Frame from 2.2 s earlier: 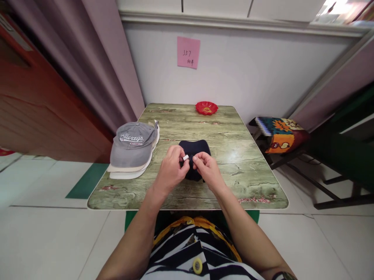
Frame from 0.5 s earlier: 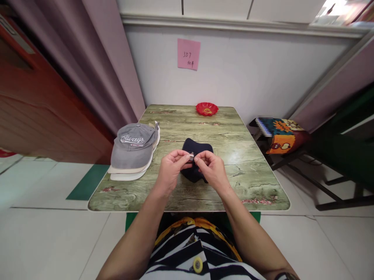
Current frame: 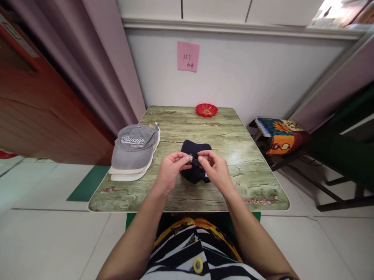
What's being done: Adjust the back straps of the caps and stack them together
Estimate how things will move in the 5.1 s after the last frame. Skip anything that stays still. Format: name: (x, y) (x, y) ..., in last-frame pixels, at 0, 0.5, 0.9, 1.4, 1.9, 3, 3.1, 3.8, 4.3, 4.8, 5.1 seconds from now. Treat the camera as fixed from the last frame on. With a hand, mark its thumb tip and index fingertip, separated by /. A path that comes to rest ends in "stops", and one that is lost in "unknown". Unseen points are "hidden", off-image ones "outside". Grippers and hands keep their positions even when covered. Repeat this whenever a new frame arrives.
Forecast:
left hand: (192, 157)/(189, 158) (191, 158)/(191, 157) (196, 162)/(192, 160) (194, 159)/(191, 161) (184, 154)/(180, 157) (191, 161)/(192, 158) (193, 161)/(192, 159) (193, 160)/(191, 161) (194, 164)/(197, 159) stops

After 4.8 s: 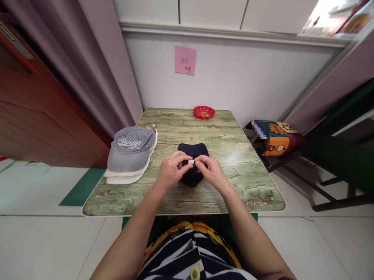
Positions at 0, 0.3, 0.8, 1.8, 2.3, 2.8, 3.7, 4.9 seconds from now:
navy baseball cap: (192, 163) (193, 164) (193, 164) (188, 157) (189, 149) (188, 153) (186, 157) (183, 158)
left hand: (192, 165)/(192, 160) (193, 164)/(194, 160) (193, 164)/(193, 161) (189, 147)/(187, 148) (187, 147)/(188, 150) (187, 145)/(186, 148) (185, 147)/(184, 147) (180, 142)/(175, 149)
right hand: (196, 162)/(193, 165) (197, 162)/(192, 164) (197, 161)/(193, 163) (188, 147)/(187, 148) (191, 147)/(189, 149) (190, 147)/(190, 151) (192, 140)/(194, 149) (183, 151)/(185, 144)

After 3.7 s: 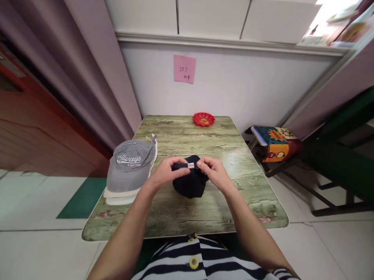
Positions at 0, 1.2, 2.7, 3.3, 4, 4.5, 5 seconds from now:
navy baseball cap: (190, 177) (186, 177) (187, 180) (184, 180) (189, 190) (178, 178) (199, 165)
left hand: (190, 170)/(188, 168) (184, 164)/(179, 170) (187, 172)/(185, 172) (183, 174)/(181, 177) (176, 180)/(177, 177) (162, 153)/(163, 152) (174, 164)/(172, 164)
right hand: (197, 163)/(198, 170) (187, 172)/(189, 163) (192, 171)/(191, 172) (188, 177)/(192, 182) (204, 171)/(199, 174) (203, 195)/(196, 188) unknown

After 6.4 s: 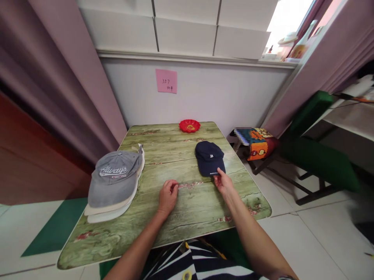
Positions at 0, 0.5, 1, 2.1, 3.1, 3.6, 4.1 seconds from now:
navy baseball cap: (210, 158) (212, 160) (211, 162) (214, 164) stops
right hand: (217, 167)/(218, 170) (221, 171)/(224, 175) (221, 175)/(222, 183) (193, 180)/(196, 167) (188, 189)/(188, 184) stops

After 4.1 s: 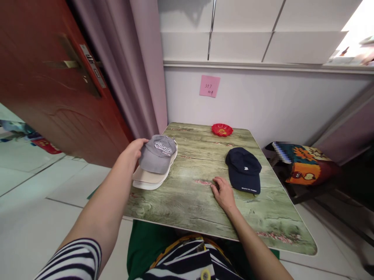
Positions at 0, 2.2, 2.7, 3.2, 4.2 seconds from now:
grey cap with "Always" lettering: (158, 154) (194, 179) (192, 179) (205, 181) (212, 190)
right hand: (213, 185)/(212, 181) (222, 174)/(205, 178) (214, 184)/(210, 179) (229, 174)/(227, 168) (230, 173)/(229, 164)

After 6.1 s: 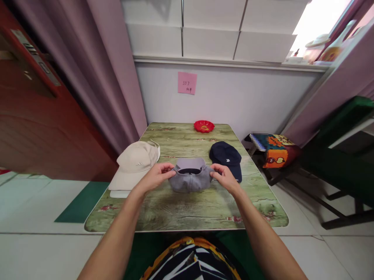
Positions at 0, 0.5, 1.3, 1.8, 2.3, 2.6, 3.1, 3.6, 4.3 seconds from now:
grey cap with "Always" lettering: (191, 175) (191, 180) (192, 183) (195, 181) (191, 182) stops
left hand: (177, 175)/(177, 172) (182, 181)/(182, 180) (188, 187)/(185, 182) (187, 177)/(188, 171) (186, 183)/(186, 179) (184, 185)/(187, 178) (183, 185)/(187, 180) (185, 184)/(188, 178) (189, 183)/(187, 173)
right hand: (209, 173)/(208, 174) (199, 177)/(204, 184) (203, 175)/(201, 175) (208, 164)/(205, 165) (200, 174)/(199, 178) (195, 176)/(194, 179) (192, 180)/(191, 182) stops

